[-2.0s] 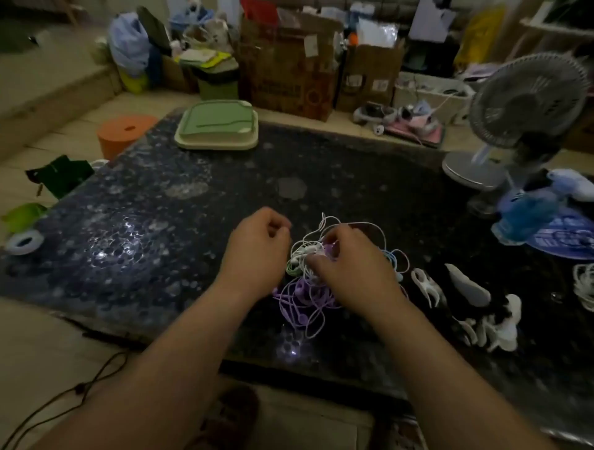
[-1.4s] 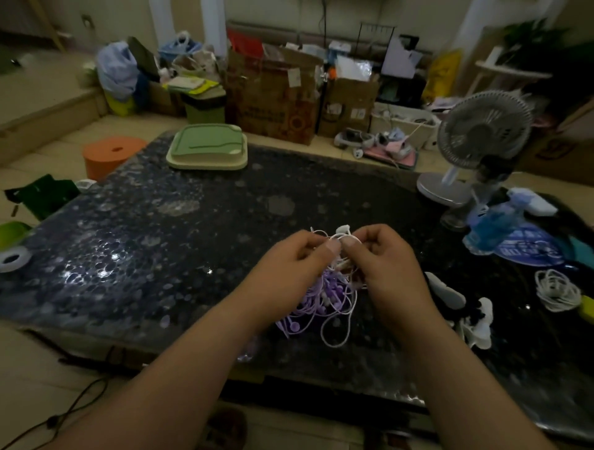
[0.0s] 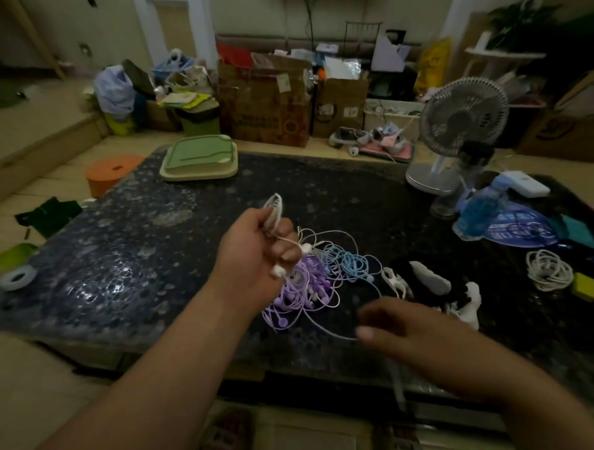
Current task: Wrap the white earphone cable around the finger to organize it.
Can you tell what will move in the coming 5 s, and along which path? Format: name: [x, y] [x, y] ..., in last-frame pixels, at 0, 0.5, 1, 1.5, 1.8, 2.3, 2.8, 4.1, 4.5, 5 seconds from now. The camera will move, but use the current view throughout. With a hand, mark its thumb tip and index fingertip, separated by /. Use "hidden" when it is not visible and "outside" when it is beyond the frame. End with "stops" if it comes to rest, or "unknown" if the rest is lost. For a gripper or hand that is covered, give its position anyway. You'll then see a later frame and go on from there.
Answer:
white earphone cable: [278, 232] [325, 253] [309, 248] [325, 264] [325, 270] [315, 241] [327, 262] [321, 267] [343, 259] [339, 313]
left hand: [276, 214]/[277, 220] [311, 238]/[319, 256] [310, 255]/[306, 255] [320, 247]/[327, 268] [322, 250]/[332, 265] [274, 232]/[289, 240] [296, 261]/[293, 264] [303, 235]/[312, 266] [312, 278]/[304, 289] [338, 314]/[335, 327]
right hand: [355, 335]/[348, 320] [398, 245]/[397, 273] [459, 228]/[482, 250] [344, 267]/[333, 297] [328, 288]/[319, 294] [381, 242]/[391, 273] [413, 226]/[435, 251] [324, 293]/[312, 292] [378, 240]/[391, 263] [337, 313]/[344, 338]

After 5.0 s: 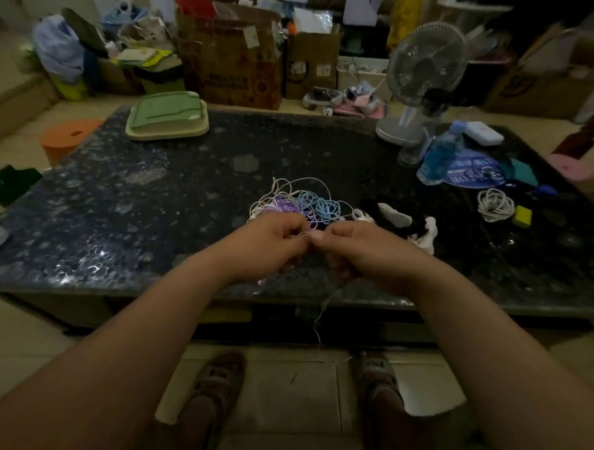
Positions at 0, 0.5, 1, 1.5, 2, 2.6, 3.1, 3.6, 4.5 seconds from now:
white earphone cable: [311, 236] [343, 242] [326, 246] [330, 237] [331, 228] [333, 235] [308, 216] [321, 237] [305, 223]
left hand: [310, 238]/[308, 249] [304, 235]/[297, 263] [300, 214]/[292, 250] [315, 234]/[326, 248] [316, 229]/[333, 241] [329, 249]/[346, 242] [307, 220]/[318, 199] [315, 251]/[329, 249] [301, 230]/[318, 212]
right hand: [308, 234]/[315, 255] [368, 204]/[365, 215] [319, 215]/[327, 238] [325, 213]/[334, 236] [340, 205]/[349, 224] [334, 205]/[343, 222] [317, 230]/[311, 245] [324, 222]/[329, 226] [312, 237]/[316, 250]

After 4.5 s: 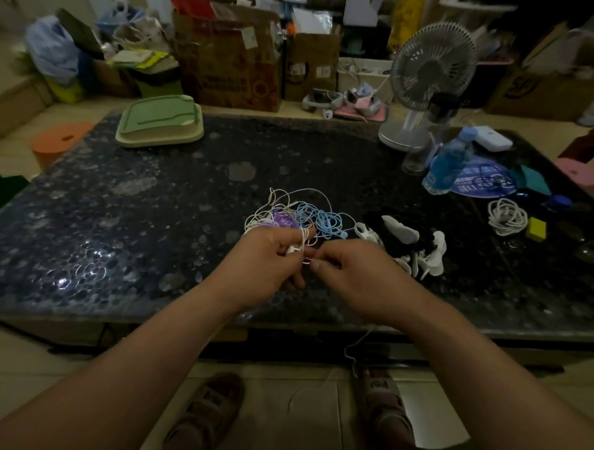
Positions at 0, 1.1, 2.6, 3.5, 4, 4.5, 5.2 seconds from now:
white earphone cable: [303, 245] [295, 242] [311, 260] [293, 231] [301, 236] [305, 249] [322, 271]
left hand: [299, 253]/[318, 232] [291, 243]/[306, 221] [302, 267]/[320, 272] [286, 232]/[302, 214] [295, 240]/[309, 212] [302, 254]/[317, 237] [321, 291]/[331, 293]
right hand: [312, 261]/[316, 275] [308, 263]/[308, 279] [318, 257]/[325, 264] [302, 264]/[297, 273] [301, 271]/[299, 281] [309, 269]/[303, 275] [327, 253]/[333, 259]

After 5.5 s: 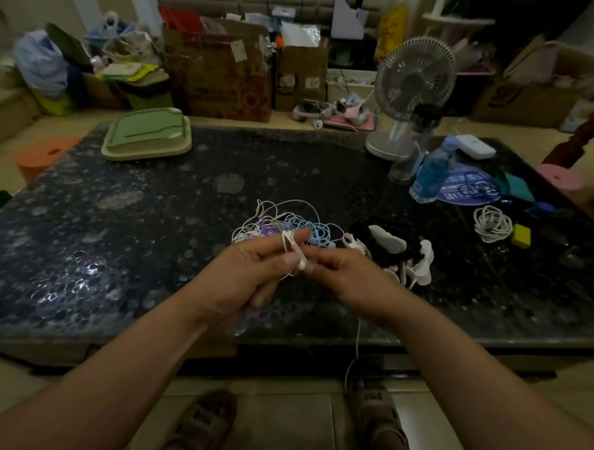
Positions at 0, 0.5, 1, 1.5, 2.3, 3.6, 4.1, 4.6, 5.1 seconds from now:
white earphone cable: [293, 251] [287, 267] [313, 292] [287, 266] [286, 257] [308, 286] [281, 245] [292, 253] [287, 252]
left hand: [296, 260]/[313, 238] [283, 281]/[303, 255] [307, 311]/[333, 289] [281, 281]/[304, 258] [281, 270]/[300, 241] [295, 301]/[331, 284] [276, 262]/[307, 242] [283, 266]/[312, 247] [282, 262]/[305, 241]
right hand: [301, 263]/[291, 268] [300, 284]/[301, 294] [313, 261]/[314, 272] [294, 288]/[299, 301] [298, 287]/[297, 299] [310, 257]/[310, 270] [294, 267]/[279, 262] [298, 275]/[289, 262] [315, 266]/[306, 253]

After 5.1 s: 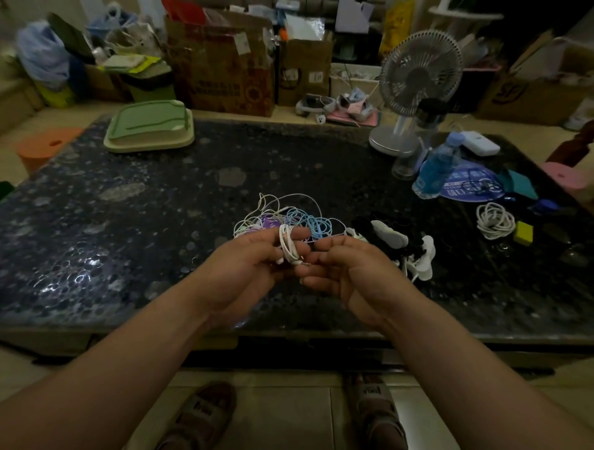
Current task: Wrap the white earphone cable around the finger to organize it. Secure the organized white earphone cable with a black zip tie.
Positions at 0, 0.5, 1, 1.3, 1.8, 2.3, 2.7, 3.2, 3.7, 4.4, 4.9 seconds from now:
white earphone cable: [290, 245] [294, 260] [295, 275] [293, 263] [293, 267] [320, 252] [334, 252] [331, 245] [315, 248] [311, 239] [319, 245]
black cable tie: hidden hidden hidden hidden hidden hidden hidden hidden hidden [376, 226] [391, 236]
left hand: [284, 255]/[308, 234] [290, 272]/[314, 258] [297, 256]/[296, 272] [288, 251]/[296, 267] [292, 236]/[300, 264] [313, 232]/[322, 255] [330, 234]/[332, 259] [329, 227]/[337, 248] [313, 222]/[318, 247] [307, 214]/[308, 233] [315, 219]/[314, 239]
right hand: [318, 259]/[308, 247] [304, 257]/[293, 251] [293, 274]/[294, 266] [289, 271]/[292, 268] [289, 262]/[287, 267] [316, 253]/[321, 267] [327, 252]/[333, 267] [325, 246]/[336, 261] [325, 238]/[327, 250] [369, 232]/[380, 228] [392, 217]/[392, 222]

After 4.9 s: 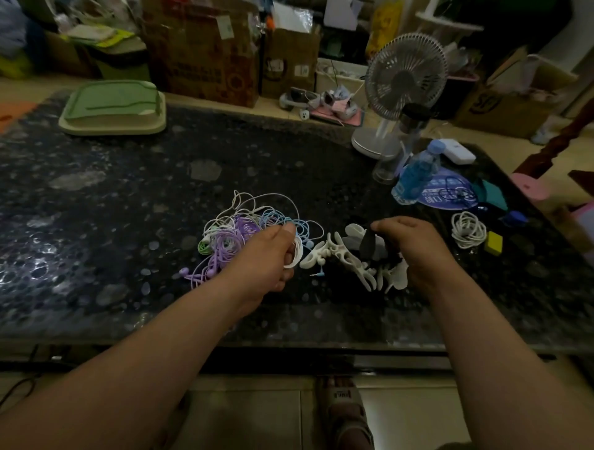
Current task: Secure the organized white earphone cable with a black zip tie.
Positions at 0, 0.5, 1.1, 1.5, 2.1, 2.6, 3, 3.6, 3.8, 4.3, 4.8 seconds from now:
white earphone cable: [294, 251] [284, 231] [290, 229] [303, 234] [304, 238] [284, 259] [269, 260] [262, 254] [258, 263] [256, 263] [259, 270]
black cable tie: [368, 244] [308, 259] [312, 257] [312, 264] [311, 267] [305, 270] [292, 282] [269, 278] [278, 261] [273, 269] [270, 270]
left hand: [291, 224]/[289, 246] [279, 205]/[290, 226] [286, 208]/[291, 233] [299, 218]/[305, 239] [302, 225]/[305, 244] [287, 251]/[297, 260] [283, 290]/[289, 268] [264, 268]/[275, 265] [266, 254]/[278, 262] [267, 254]/[275, 263] [262, 266]/[276, 268]
right hand: [371, 224]/[370, 230] [298, 247]/[293, 256] [298, 240]/[296, 251] [298, 241]/[292, 253] [300, 243]/[284, 250] [297, 245]/[286, 260] [283, 247]/[275, 260] [267, 293]/[272, 271] [276, 264]/[272, 254] [275, 271]/[267, 263] [274, 267]/[274, 269]

